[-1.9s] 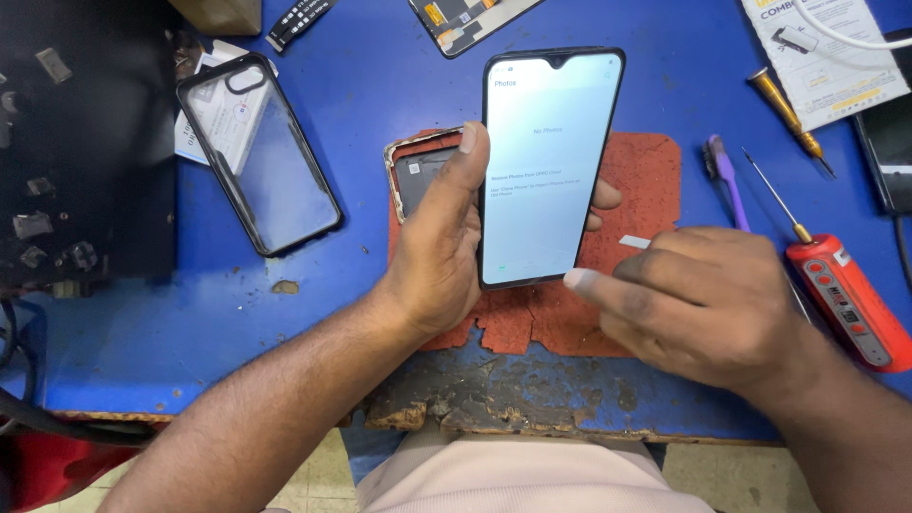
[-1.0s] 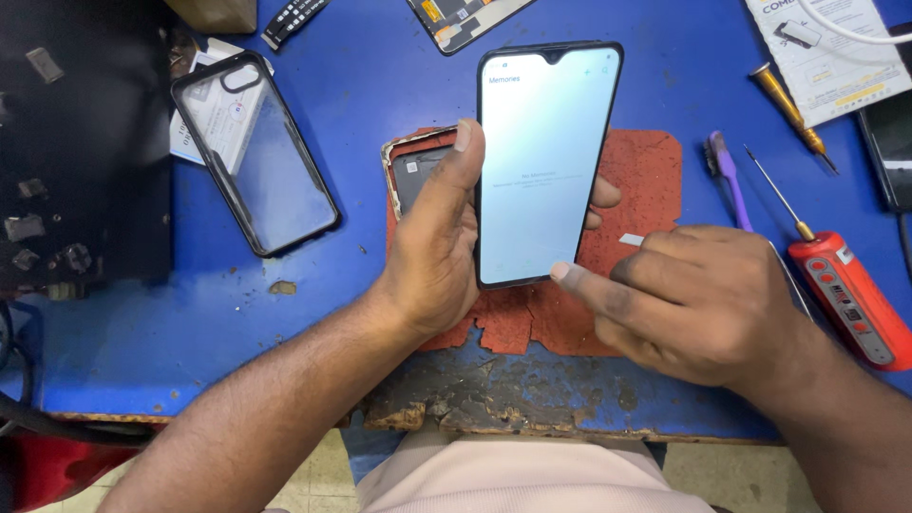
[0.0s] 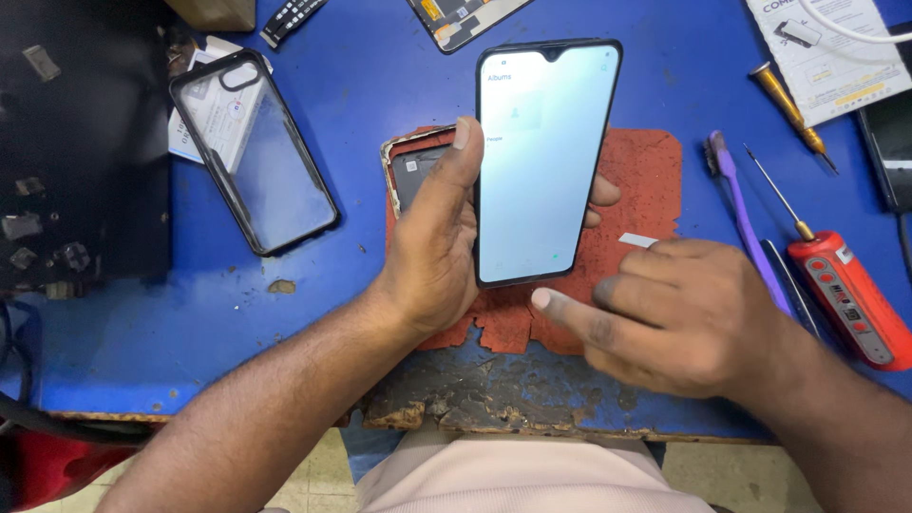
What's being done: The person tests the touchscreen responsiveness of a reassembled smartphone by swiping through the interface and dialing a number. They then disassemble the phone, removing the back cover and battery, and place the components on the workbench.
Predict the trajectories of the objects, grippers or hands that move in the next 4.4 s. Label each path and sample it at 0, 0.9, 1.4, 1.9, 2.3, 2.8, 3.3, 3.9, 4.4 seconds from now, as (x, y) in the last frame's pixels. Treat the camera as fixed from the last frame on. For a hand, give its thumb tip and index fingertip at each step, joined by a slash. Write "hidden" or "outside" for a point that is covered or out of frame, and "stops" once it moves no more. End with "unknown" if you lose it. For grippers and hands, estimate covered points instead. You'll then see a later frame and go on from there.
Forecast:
smartphone body with circuit board: (543, 162) (547, 168) (548, 163) (565, 188) (560, 180) (590, 149) (553, 201) (581, 246) (537, 188)
notched phone display panel: (543, 162) (547, 168) (548, 163) (565, 188) (560, 180) hidden hidden hidden hidden
Oppo battery with yellow edges: hidden hidden hidden hidden hidden (588, 183) (565, 230) (579, 271) (546, 219)
thin metal cutter blade: (638, 241) (638, 241) (638, 241) (638, 241) (638, 241) (638, 241) (638, 241) (638, 241) (659, 239)
left hand: (463, 124)/(583, 158) (464, 125)/(584, 146) (459, 126)/(582, 150) (499, 146)/(597, 188) (492, 142)/(585, 168) (560, 191)/(543, 98) (572, 218)/(586, 178) (588, 271)/(593, 234) (553, 207)/(588, 154)
right hand: (580, 319)/(545, 298) (584, 325)/(541, 293) (609, 296)/(559, 272) (599, 248)/(631, 160) (582, 268)/(605, 181) (626, 230)/(637, 134) (608, 261)/(624, 126) (622, 227)/(640, 209) (657, 224)/(687, 191)

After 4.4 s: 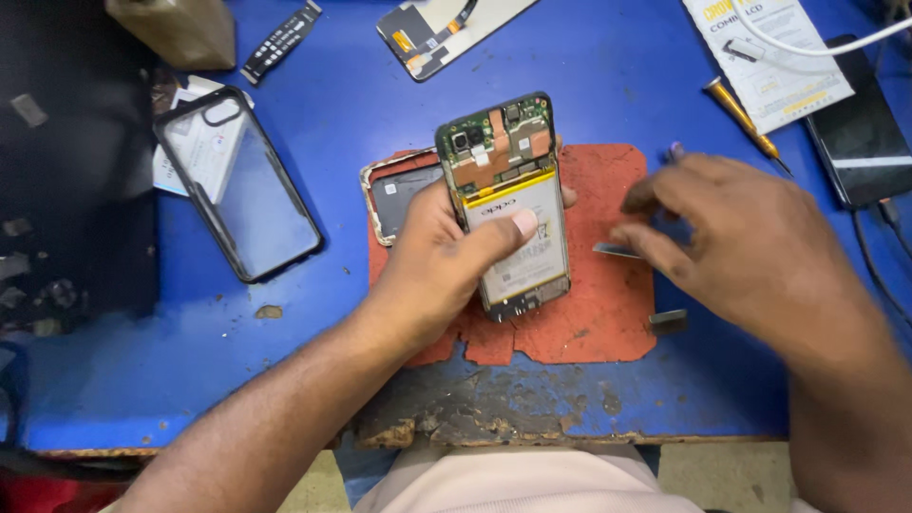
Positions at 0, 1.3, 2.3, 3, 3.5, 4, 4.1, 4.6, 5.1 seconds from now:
smartphone body with circuit board: (506, 208) (488, 176) (514, 188) (495, 191) (480, 173) (353, 112) (325, 101) (314, 104) (296, 104)
Oppo battery with yellow edges: (516, 237) (510, 209) (545, 220) (521, 234) (521, 231) (613, 141) (594, 150) (489, 187) (489, 187)
thin metal cutter blade: (620, 251) (592, 211) (590, 217) (582, 250) (580, 263) (667, 187) (653, 192) (573, 169) (656, 200)
left hand: (521, 225)/(551, 175) (396, 138)/(504, 106) (417, 159)/(527, 120) (415, 154)/(540, 149) (444, 149)/(492, 121) (238, 57)/(360, 37) (181, 39)/(319, 13) (167, 43)/(307, 19) (155, 34)/(279, 11)
right hand: (623, 236)/(647, 204) (601, 228)/(603, 204) (600, 237)/(597, 210) (589, 246)/(577, 228) (582, 236)/(565, 189) (666, 150)/(660, 114) (646, 151)/(640, 116) (567, 157)/(561, 118) (565, 231)/(557, 142)

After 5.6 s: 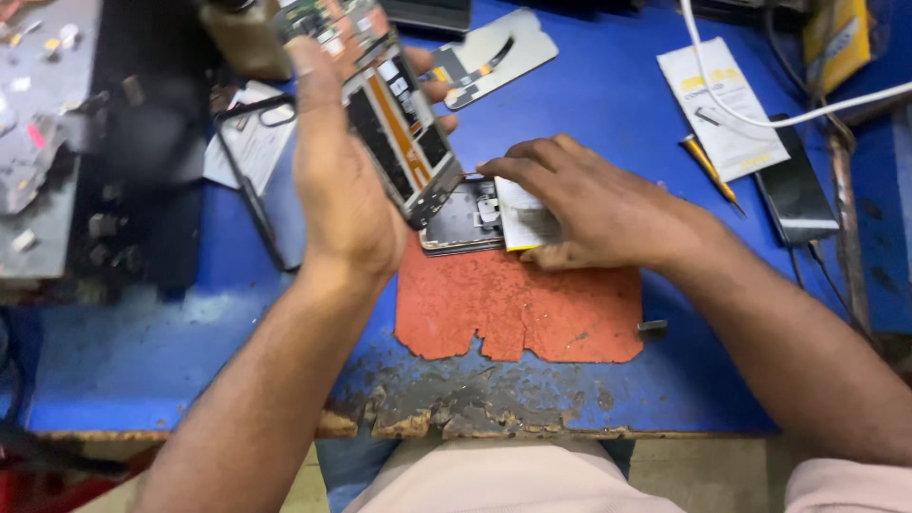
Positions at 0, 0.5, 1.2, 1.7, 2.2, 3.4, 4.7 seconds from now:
smartphone body with circuit board: (375, 100) (383, 105) (393, 107) (396, 107) (395, 113) (366, 99) (459, 152)
Oppo battery with yellow edges: (527, 214) (556, 186) (645, 102) (596, 135) (571, 149) (684, 94) (681, 89)
gold-edged phone midframe: (487, 211) (517, 181) (609, 92) (549, 128) (525, 148) (643, 80) (643, 67)
dark phone back cover: (470, 225) (496, 197) (525, 163) (525, 163) (520, 170) (627, 79) (619, 63)
silver and black motherboard shield: (490, 211) (514, 184) (588, 114) hidden hidden hidden hidden
left hand: (283, 39)/(391, 22) (295, 46)/(394, 33) (308, 47)/(406, 34) (313, 45)/(409, 33) (313, 47)/(405, 37) (272, 76)/(375, 70) (362, 92)/(486, 106)
right hand: (539, 260)/(483, 162) (557, 229)/(517, 131) (638, 144)/(632, 42) (595, 183)/(565, 82) (562, 208)/(515, 109) (663, 122)/(671, 60) (579, 344)/(564, 331)

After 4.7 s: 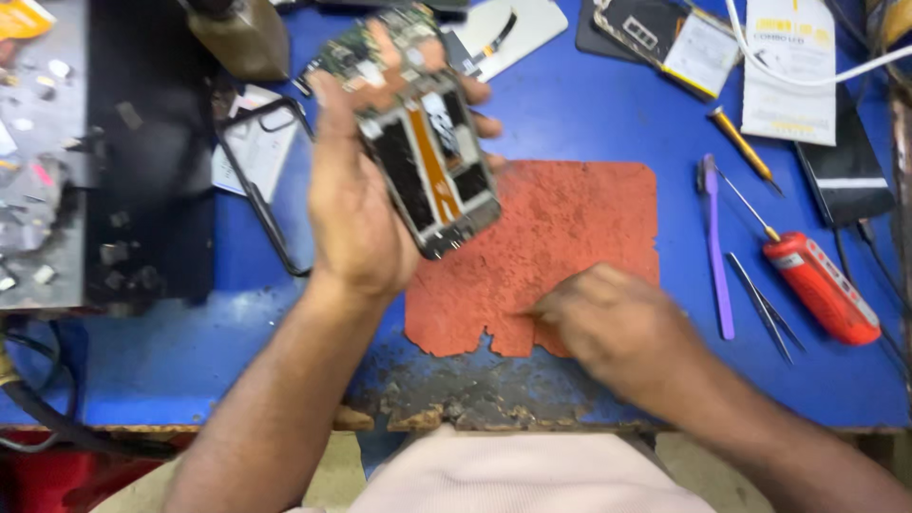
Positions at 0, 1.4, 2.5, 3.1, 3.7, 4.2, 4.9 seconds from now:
smartphone body with circuit board: (413, 131) (546, 140) (448, 115) (454, 108) (490, 132) (543, 63) (752, 54)
notched phone display panel: hidden hidden hidden hidden (480, 174) (494, 153) (489, 140)
left hand: (299, 78)/(442, 80) (523, 152)/(568, 137) (393, 93)/(492, 80) (399, 116)/(481, 85) (511, 160)/(458, 74) (489, 174)/(453, 69) (485, 153)/(469, 71)
right hand: (567, 319)/(551, 307) (561, 191)/(578, 169) (518, 231)/(560, 157) (501, 238)/(536, 157) (537, 253)/(533, 186) (591, 185)/(595, 119) (737, 129)/(793, 77)

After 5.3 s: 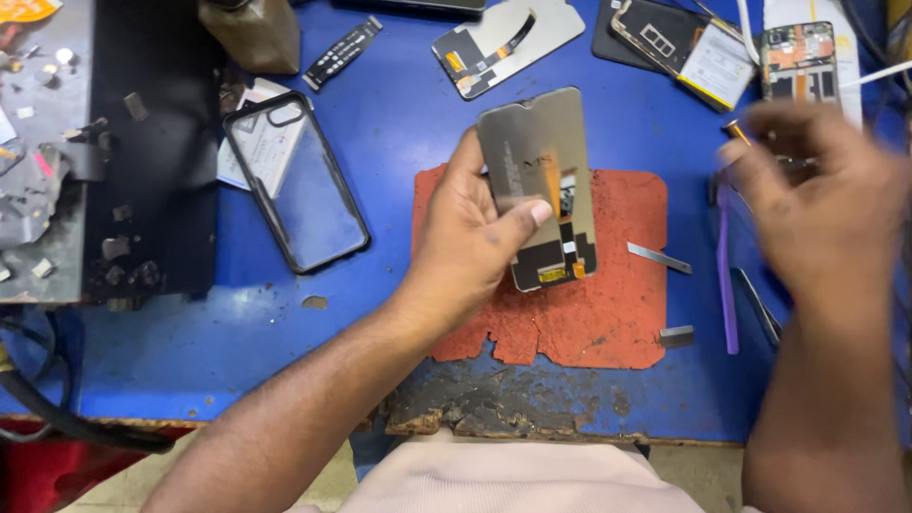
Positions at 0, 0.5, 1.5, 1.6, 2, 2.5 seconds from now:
notched phone display panel: (539, 190) (553, 230) (562, 222) (561, 223) (569, 214) (693, 180)
left hand: (542, 206)/(530, 126) (516, 165)/(519, 205) (521, 193)/(535, 162) (520, 192)/(538, 156) (510, 204)/(541, 137) (485, 180)/(538, 157)
right hand: (720, 164)/(742, 131) (589, 271)/(583, 207) (594, 268)/(595, 205) (591, 269)/(591, 208) (597, 264)/(596, 209) (733, 182)/(619, 154)

